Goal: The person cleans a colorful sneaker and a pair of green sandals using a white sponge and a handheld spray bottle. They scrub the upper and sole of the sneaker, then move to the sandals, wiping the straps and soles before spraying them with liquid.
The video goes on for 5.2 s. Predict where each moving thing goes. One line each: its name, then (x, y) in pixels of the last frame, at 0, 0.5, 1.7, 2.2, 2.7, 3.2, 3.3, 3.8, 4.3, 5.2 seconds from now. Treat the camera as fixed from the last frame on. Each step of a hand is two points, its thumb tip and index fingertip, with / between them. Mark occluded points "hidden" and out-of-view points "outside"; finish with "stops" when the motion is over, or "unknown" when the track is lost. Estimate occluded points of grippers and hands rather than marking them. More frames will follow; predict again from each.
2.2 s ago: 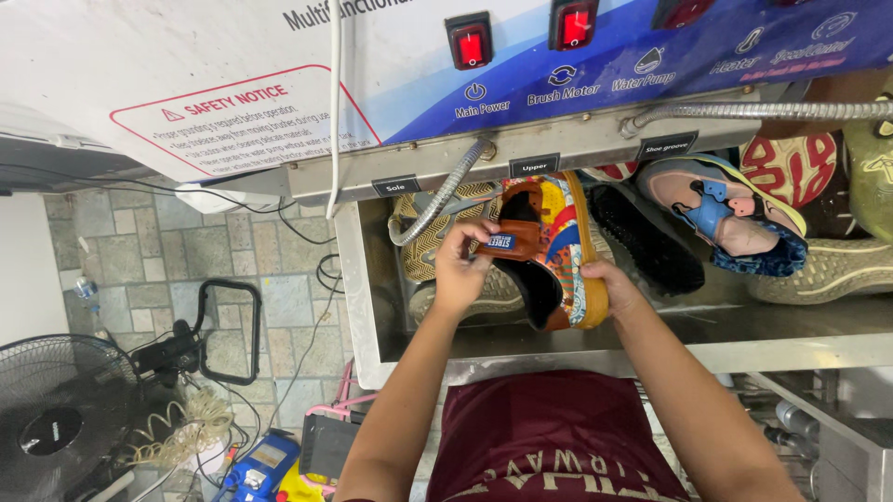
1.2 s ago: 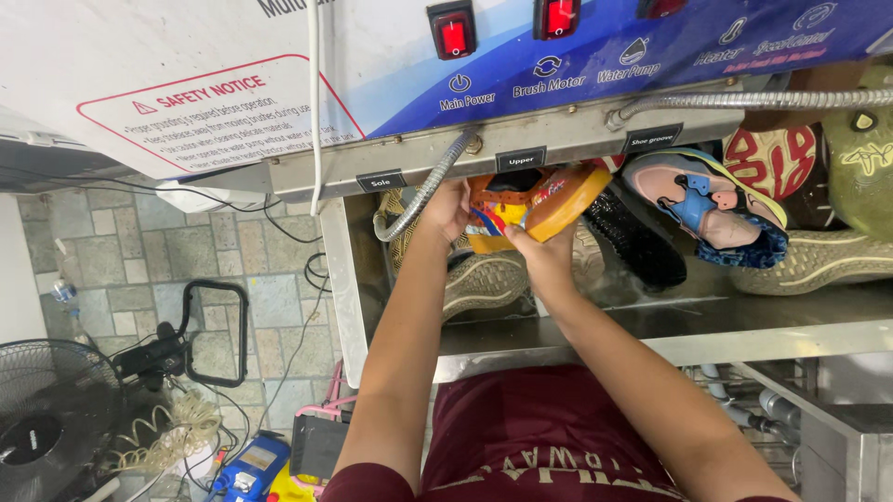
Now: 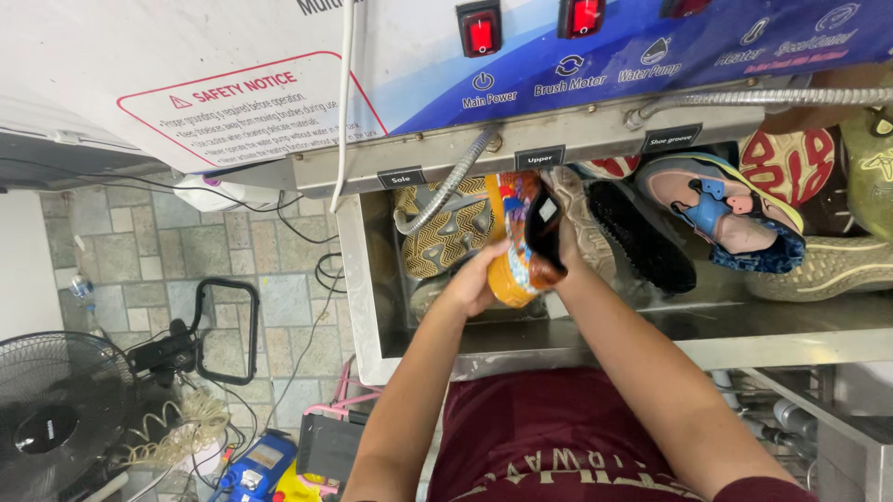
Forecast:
colorful orange-soled sneaker: (525, 237) (515, 223) (497, 236) (534, 250) (567, 281) (517, 304) (498, 313) (495, 306) (490, 297) (498, 290)
white sponge: (558, 312) (558, 312) (558, 312) (558, 312) (558, 312) (558, 312) (558, 312) (562, 293) (517, 361) (525, 355)
left hand: (507, 240)/(531, 236) (508, 209)/(488, 182) (473, 220)/(494, 219) (470, 235)/(517, 251) (512, 263)/(511, 213) (531, 346)/(493, 269) (512, 350)/(467, 287) (531, 336)/(466, 323) (537, 326)/(475, 319) (543, 320)/(486, 305)
right hand: (548, 197)/(529, 186) (542, 210)/(531, 176) (527, 227)/(517, 200) (551, 253)/(547, 232) (591, 288)/(592, 255) (589, 244)/(584, 244) (575, 269)/(578, 266) (574, 289)/(574, 272) (541, 346)/(521, 334) (543, 346)/(532, 338)

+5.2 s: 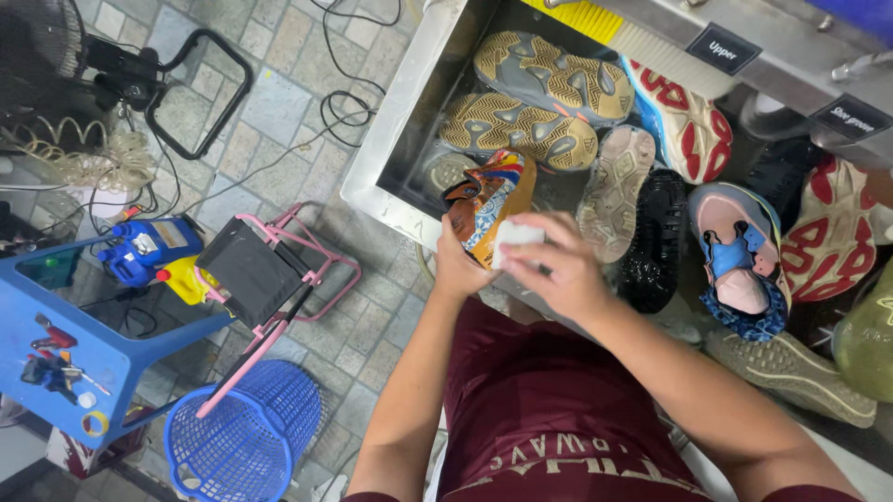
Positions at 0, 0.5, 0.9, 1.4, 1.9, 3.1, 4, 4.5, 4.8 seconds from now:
colorful orange-soled sneaker: (491, 204) (497, 210) (496, 196) (536, 165) (547, 171) (528, 152) (703, 295) outside outside
white sponge: (516, 243) (544, 221) (533, 245) (607, 228) (679, 142) (614, 284) (691, 403) outside outside
left hand: (513, 256)/(470, 210) (514, 258)/(477, 211) (522, 239)/(471, 197) (564, 200)/(519, 158) (567, 218)/(529, 164) (528, 100)/(539, 100) (660, 376)/(668, 350) outside (532, 459)/(549, 467)
right hand: (512, 267)/(509, 251) (530, 215)/(531, 202) (512, 242)/(514, 220) (557, 208)/(570, 193) (589, 171)/(609, 153) (576, 302)/(623, 294) (667, 436)/(710, 386) outside outside

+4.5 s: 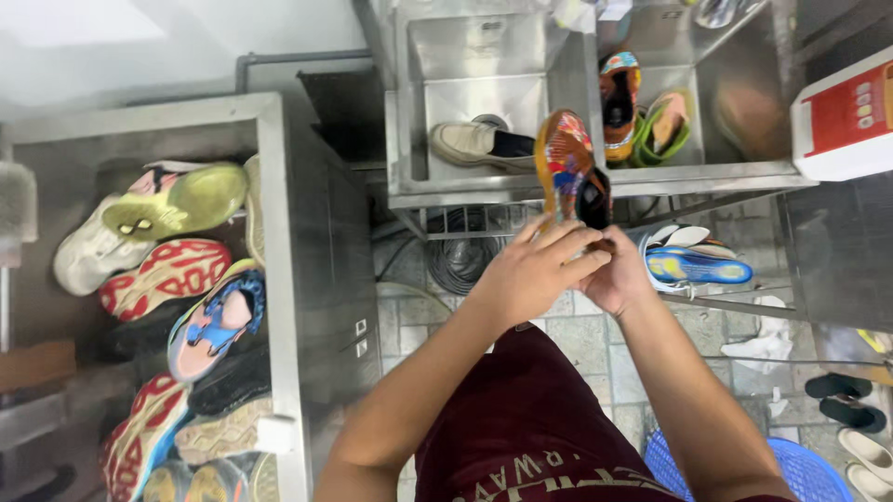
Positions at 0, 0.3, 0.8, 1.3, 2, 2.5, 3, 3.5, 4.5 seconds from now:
colorful orange-soled sneaker: (572, 172) (750, 231) hidden hidden hidden hidden hidden hidden hidden
white sponge: (276, 434) (276, 434) (276, 434) (263, 301) (376, 138) (400, 144) (417, 148) (430, 151) (430, 151)
pink and blue green-soled shoe: (216, 321) (216, 321) (216, 321) (216, 321) (216, 321) (280, 192) (317, 192) (313, 217) (305, 211)
pink and blue green-soled shoe: (176, 202) (176, 202) (176, 202) (176, 202) (176, 202) (176, 202) (176, 202) (218, 45) (110, 56)
gray beige-soled sneaker: outside outside outside (292, 332) (297, 375) (298, 369) (323, 363) (300, 390) (300, 390)
left hand: (570, 274)/(600, 255) (505, 318)/(510, 301) (316, 296)/(313, 289) (293, 339)/(266, 328) (332, 365)/(300, 349) (334, 362)/(306, 342) (309, 357)/(290, 360) (312, 321)/(281, 321) (320, 235)/(281, 215)
right hand: (604, 229)/(576, 229) (770, 240)/(742, 236) (731, 269)/(769, 257) (368, 298)/(346, 258) (404, 131)/(387, 106) (350, 200)/(306, 158) (355, 211)/(326, 159) (323, 24)/(339, 4) (266, 81)/(271, 82)

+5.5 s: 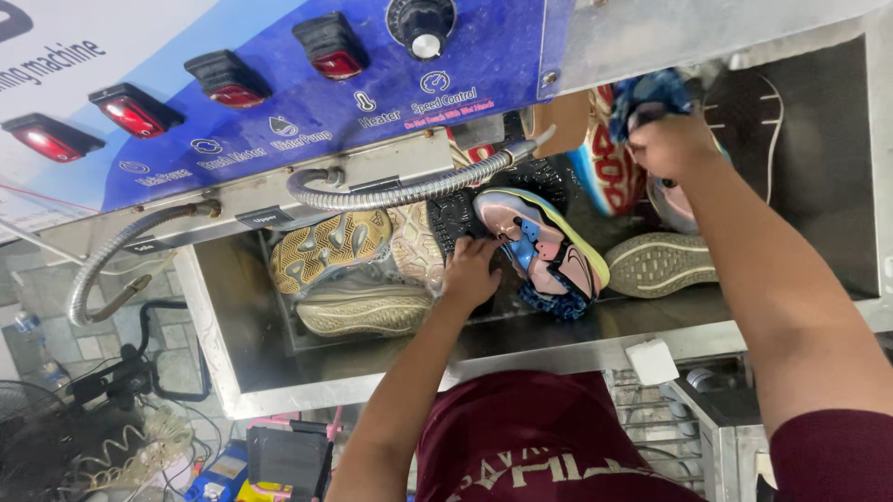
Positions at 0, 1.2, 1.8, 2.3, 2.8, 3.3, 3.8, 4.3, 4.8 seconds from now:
pink and blue green-soled shoe: (544, 251) (530, 242) (510, 265) (497, 263) (515, 250) (550, 240) (491, 245) (455, 287) (387, 321)
pink and blue green-soled shoe: (663, 146) (663, 179) (663, 179) (629, 212) (631, 187) (665, 142) (639, 180) (613, 255) (613, 255)
left hand: (498, 276)/(498, 242) (535, 258)/(513, 250) (517, 280)/(504, 280) (490, 253)/(504, 253) (535, 254)/(476, 235) (534, 264)/(541, 261) (485, 304)/(431, 249) (434, 344)/(383, 302) (363, 363)/(344, 332)
right hand: (633, 154)/(636, 153) (638, 65)/(651, 43) (616, 137)/(621, 132) (644, 225)/(643, 202) (631, 202)/(661, 153) (629, 166)/(705, 120) (637, 251)/(668, 217) (469, 341)/(475, 297) (394, 335)/(396, 315)

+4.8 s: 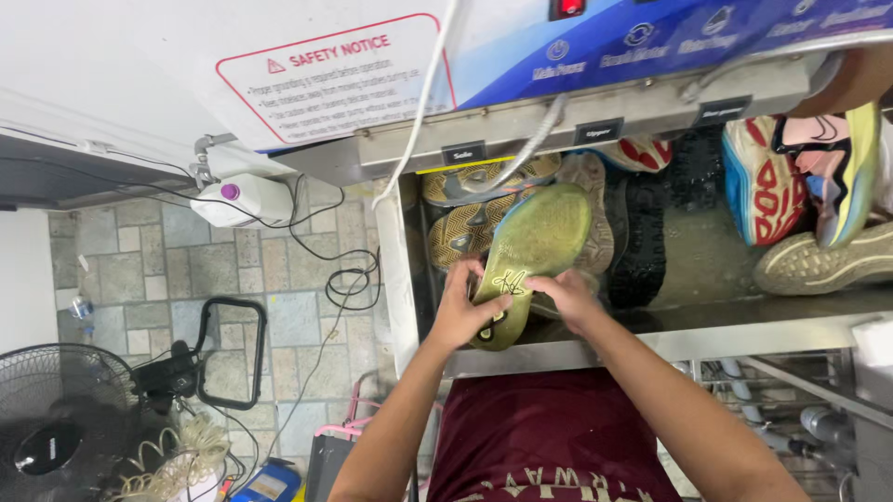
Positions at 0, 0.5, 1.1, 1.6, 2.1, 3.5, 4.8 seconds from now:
pink and blue green-soled shoe: (527, 261) (464, 265) (496, 244) (491, 242) (476, 240) (447, 247) (467, 244)
pink and blue green-soled shoe: (834, 167) (834, 167) (834, 167) (834, 167) (834, 167) (758, 176) (736, 177)
left hand: (510, 299)/(484, 269) (451, 254)/(471, 246) (467, 210)/(472, 207) (453, 166)/(477, 162) (420, 172)/(446, 161) (407, 183)/(450, 178) (440, 178)/(485, 192)
right hand: (526, 280)/(520, 264) (621, 162)/(632, 159) (522, 272)/(522, 237) (507, 248)/(509, 218) (501, 265)/(511, 206) (723, 232)/(808, 174) (708, 202)/(754, 125)

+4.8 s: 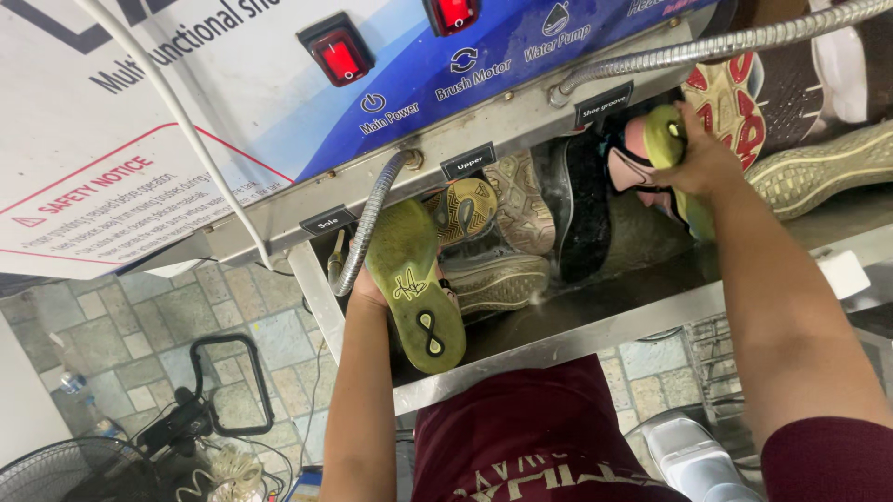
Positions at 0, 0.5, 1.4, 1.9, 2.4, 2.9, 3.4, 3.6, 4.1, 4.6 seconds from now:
pink and blue green-soled shoe: (413, 284) (415, 277) (436, 283) (440, 281) (418, 265) (437, 298) (456, 327) (453, 313) (444, 293) (427, 314)
pink and blue green-soled shoe: (667, 165) (626, 176) (658, 187) (650, 252) stops
left hand: (369, 223)/(419, 226) (348, 227)/(403, 209) (363, 227)/(408, 210) (371, 222)/(407, 208) (354, 189)/(376, 174) (377, 236)/(409, 220) (386, 299)/(427, 266) (377, 293)/(409, 257) (393, 360)/(390, 330) (426, 366)/(403, 353)
right hand: (650, 184)/(680, 95) (630, 220)/(652, 142) (652, 190)/(669, 124) (508, 275)/(508, 227) (414, 282)/(429, 225) (455, 355)/(452, 269) (508, 401)/(488, 314) (521, 386)/(511, 300) (515, 250)/(490, 254) (400, 260)/(380, 278)

